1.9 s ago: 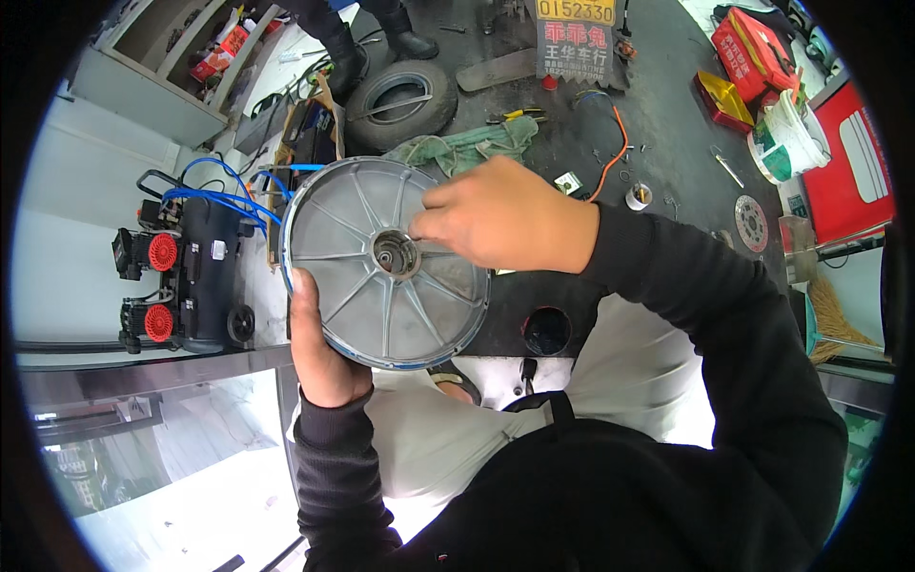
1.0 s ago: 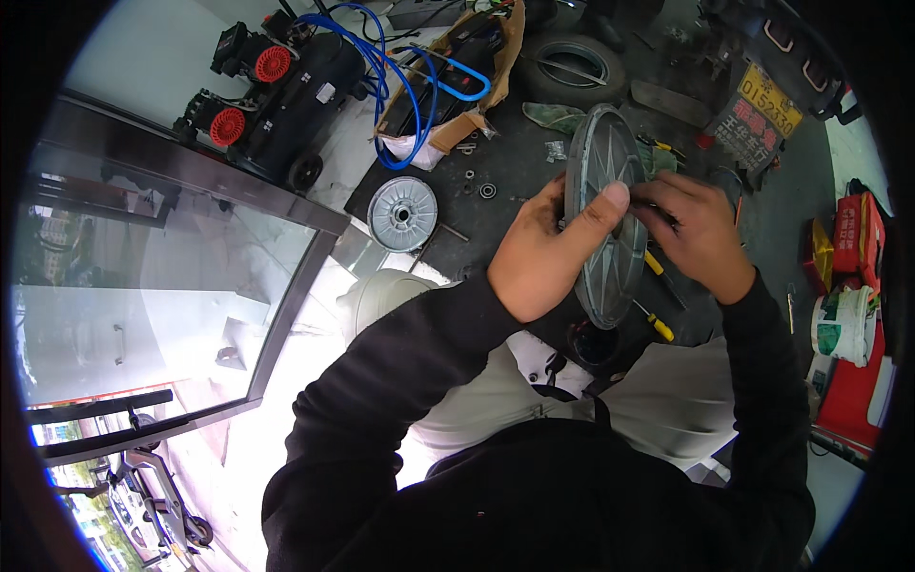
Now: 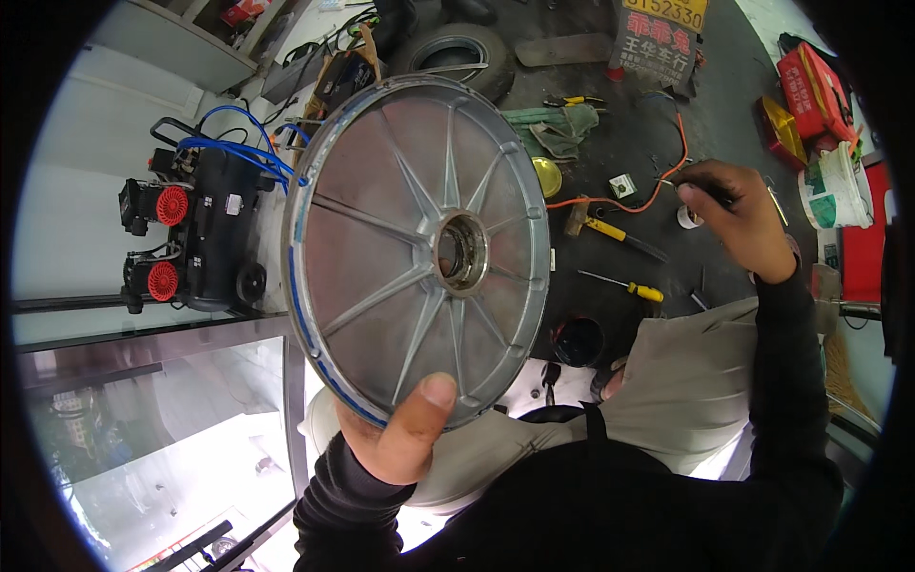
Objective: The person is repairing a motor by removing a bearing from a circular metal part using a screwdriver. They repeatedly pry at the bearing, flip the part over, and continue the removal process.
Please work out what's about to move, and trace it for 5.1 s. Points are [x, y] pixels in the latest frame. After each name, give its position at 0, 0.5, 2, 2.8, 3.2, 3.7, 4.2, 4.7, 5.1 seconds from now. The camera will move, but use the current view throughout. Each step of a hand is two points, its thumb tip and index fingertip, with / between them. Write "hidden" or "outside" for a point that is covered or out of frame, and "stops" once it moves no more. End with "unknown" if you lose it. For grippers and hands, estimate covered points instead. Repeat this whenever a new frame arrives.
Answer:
round ribbed metal motor cover: [422, 252] [364, 258] [448, 146] [468, 176] [466, 183] [505, 202] [488, 168] [472, 190] [474, 182]
green-handled screwdriver: [701, 190] [696, 189] hidden [558, 230] [586, 225] [599, 250] [623, 213] [620, 189] [626, 176]
left hand: [437, 388]/[385, 296] [492, 437]/[438, 339] [292, 198]/[333, 146] [315, 313]/[358, 219] [333, 308]/[349, 212] [418, 320]/[396, 205] [482, 193]/[453, 134] [420, 187]/[442, 170] [410, 194]/[423, 161]
right hand: [683, 192]/[680, 184] [680, 195]/[677, 187] [671, 138]/[652, 88] [602, 250]/[598, 229] [618, 233]/[611, 214] [605, 253]/[595, 230] [613, 231]/[603, 205] [615, 191]/[608, 179] [623, 189]/[608, 157]

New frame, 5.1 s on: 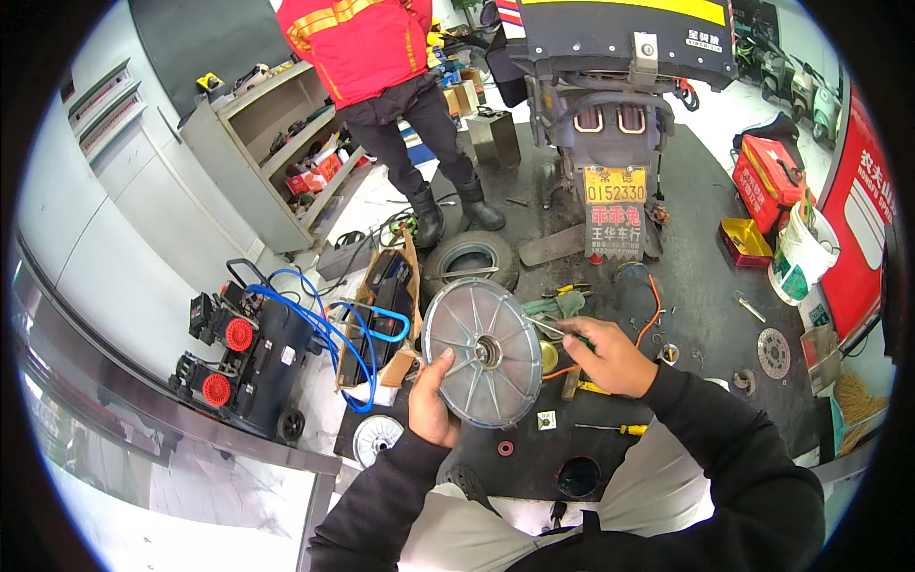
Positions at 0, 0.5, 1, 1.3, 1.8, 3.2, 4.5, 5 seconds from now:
round ribbed metal motor cover: [482, 352] [498, 344] [501, 341] [499, 342] [499, 341] [496, 353] [504, 400] [504, 395]
green-handled screwdriver: [568, 336] [573, 338] [568, 355] [568, 355] [558, 361] [557, 356] [548, 395] [570, 389]
left hand: [447, 357]/[453, 340] [458, 390]/[470, 366] [467, 400]/[463, 360] [475, 403]/[466, 362] [484, 407]/[466, 362] [459, 417]/[456, 383] [395, 397]/[427, 385] [401, 400]/[427, 384]
right hand: [564, 343]/[558, 327] [568, 352]/[565, 328] [563, 366]/[553, 346] [562, 366]/[554, 351] [558, 367]/[549, 353] [560, 362]/[550, 348] [563, 401]/[557, 392] [574, 394]/[571, 388]

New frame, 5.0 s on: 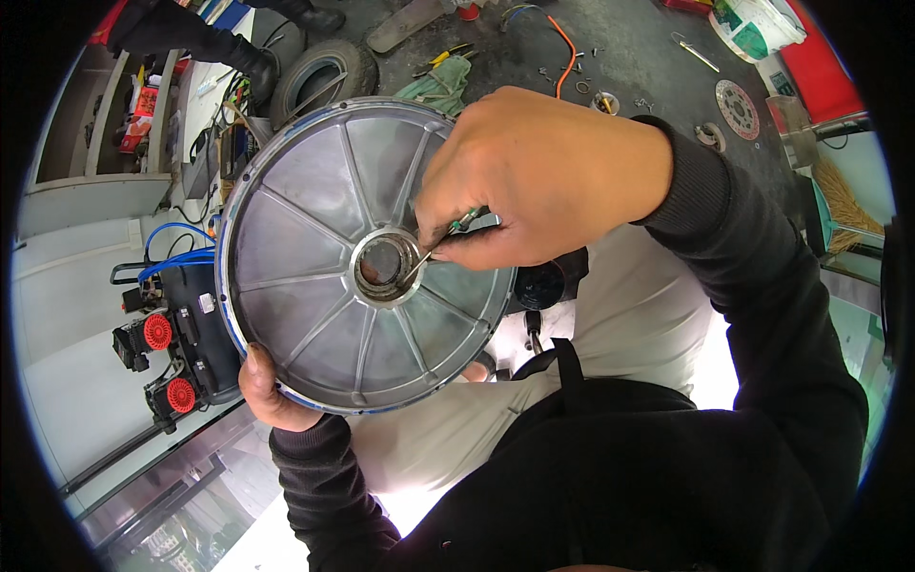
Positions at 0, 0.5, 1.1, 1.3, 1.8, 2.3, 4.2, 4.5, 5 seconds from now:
round ribbed metal motor cover: [370, 260] [367, 259] [365, 256] [367, 258] [358, 255] [349, 252] [388, 191] [365, 200] [371, 203]
green-handled screwdriver: [446, 236] [441, 233] [401, 261] [403, 261] [397, 267] [380, 267] [453, 140] hidden hidden
left hand: [243, 359]/[261, 315] [243, 366]/[258, 325] [229, 368]/[250, 316] [230, 361]/[248, 306] [228, 362]/[240, 314] [213, 368]/[235, 302] [344, 210]/[360, 161] [339, 223]/[347, 170] [376, 230]/[337, 171]
right hand: [455, 244]/[448, 232] [453, 241]/[443, 228] [434, 251]/[410, 245] [435, 250]/[412, 244] [436, 258]/[411, 248] [423, 257]/[400, 251] [442, 151]/[415, 141] [452, 154]/[434, 138] [445, 171]/[434, 166]

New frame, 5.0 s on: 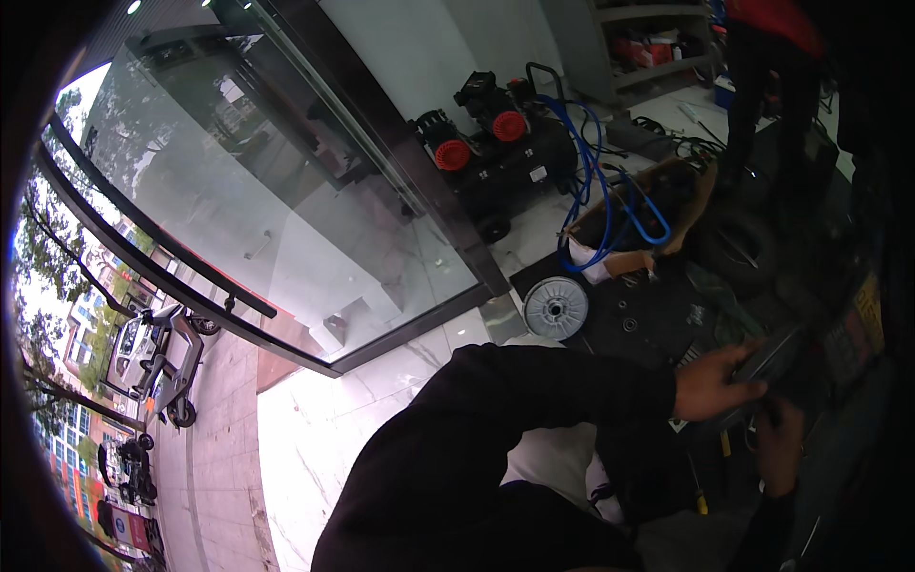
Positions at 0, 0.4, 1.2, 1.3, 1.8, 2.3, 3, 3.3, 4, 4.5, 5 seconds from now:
round ribbed metal motor cover: [761, 375] [758, 384] [735, 367] [736, 361] [735, 315] [750, 326] [751, 249] [681, 266] [700, 277] [719, 295] [746, 351]
green-handled screwdriver: hidden hidden [756, 396] [753, 401] [826, 390] [815, 394] [822, 379] [812, 379] [795, 377] [786, 377] [786, 377]
left hand: [761, 389]/[763, 340] [762, 380]/[759, 351] [718, 338]/[717, 345] [717, 334]/[715, 335] [656, 301]/[684, 295] [696, 424]/[729, 337] [734, 300]/[740, 221] [672, 214]/[683, 218] [678, 233]/[690, 238] [688, 241]/[708, 247] [712, 285]/[727, 294]
right hand: [765, 405]/[762, 395] [765, 411]/[763, 396] [754, 404]/[757, 388] [751, 406]/[753, 391] [824, 395]/[827, 378] [810, 399]/[812, 382] [826, 377]/[819, 382] [756, 427]/[762, 423] [753, 378]/[759, 382] [775, 379]/[767, 382] [810, 375]/[771, 357]

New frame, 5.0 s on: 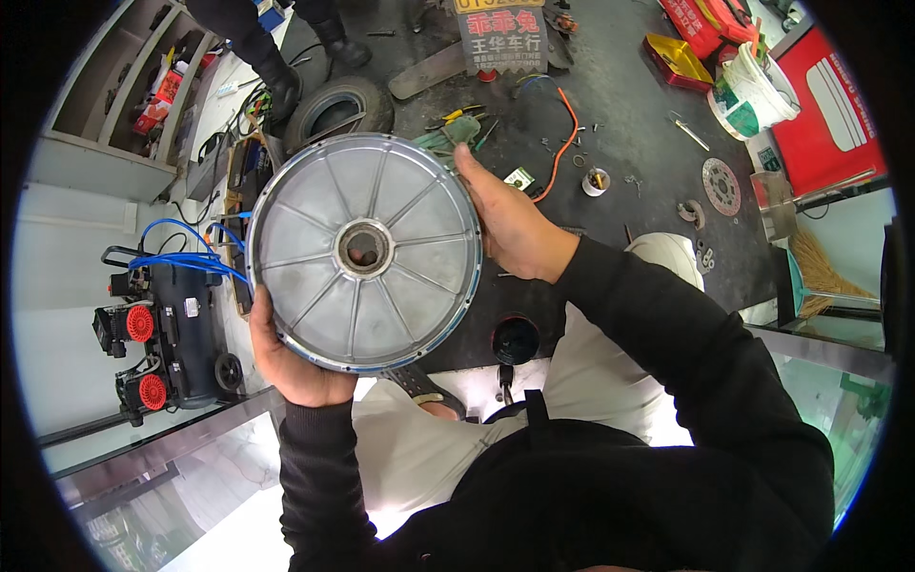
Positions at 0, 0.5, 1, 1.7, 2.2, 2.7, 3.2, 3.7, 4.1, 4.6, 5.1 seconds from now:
round ribbed metal motor cover: [365, 252] [381, 241] [264, 283] [288, 275] [293, 275] [292, 271] [368, 271] [395, 291] [428, 303] [434, 305] [392, 220]
left hand: [256, 294]/[288, 254] [280, 273]/[311, 243] [203, 295]/[222, 270] [234, 286]/[250, 267] [241, 283]/[256, 265] [272, 285]/[266, 261] [398, 351]/[407, 283] [416, 366]/[437, 301] [444, 404]/[470, 337] [432, 390]/[470, 329] [348, 284]/[333, 242]
right hand: [460, 144]/[411, 190] [463, 139]/[440, 180] [459, 169]/[479, 179] [460, 311]/[467, 287] [461, 316]/[465, 292] [462, 316]/[462, 290] [459, 304]/[456, 284] [432, 211]/[442, 191] [428, 280]/[452, 229] [443, 295]/[454, 229] [425, 200]/[470, 154]

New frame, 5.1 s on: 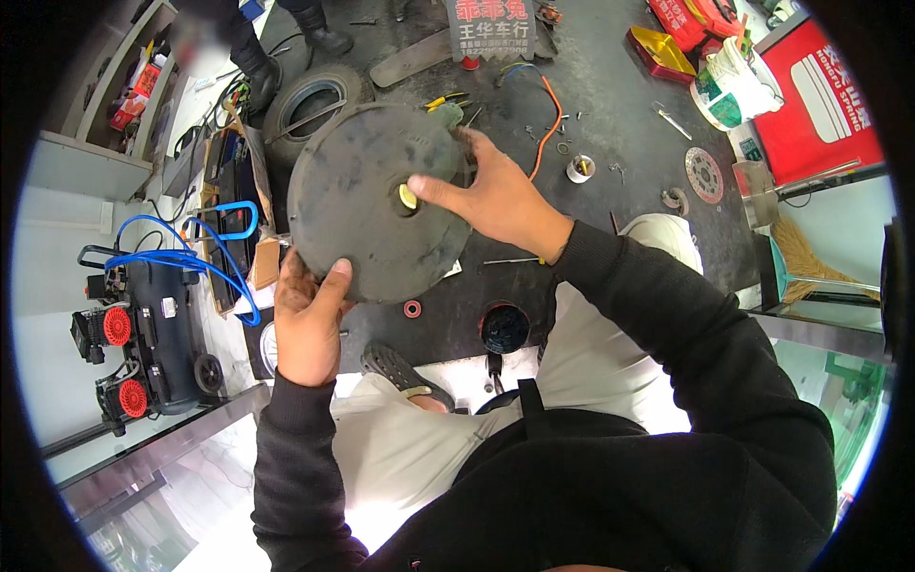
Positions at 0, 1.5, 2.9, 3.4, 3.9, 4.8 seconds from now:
round ribbed metal motor cover: [383, 202] [211, 263] [268, 271] [275, 264] [258, 260] [194, 380]
left hand: [338, 270]/[319, 226] [171, 291]/[170, 262] [252, 259]/[255, 239] [256, 249]/[259, 230] [244, 252]/[248, 236] [142, 400]/[143, 370]
right hand: [419, 180]/[463, 135] [446, 132]/[468, 153] [471, 278]/[454, 257] [476, 273]/[461, 251] [460, 281]/[421, 255] [472, 310]/[468, 281]

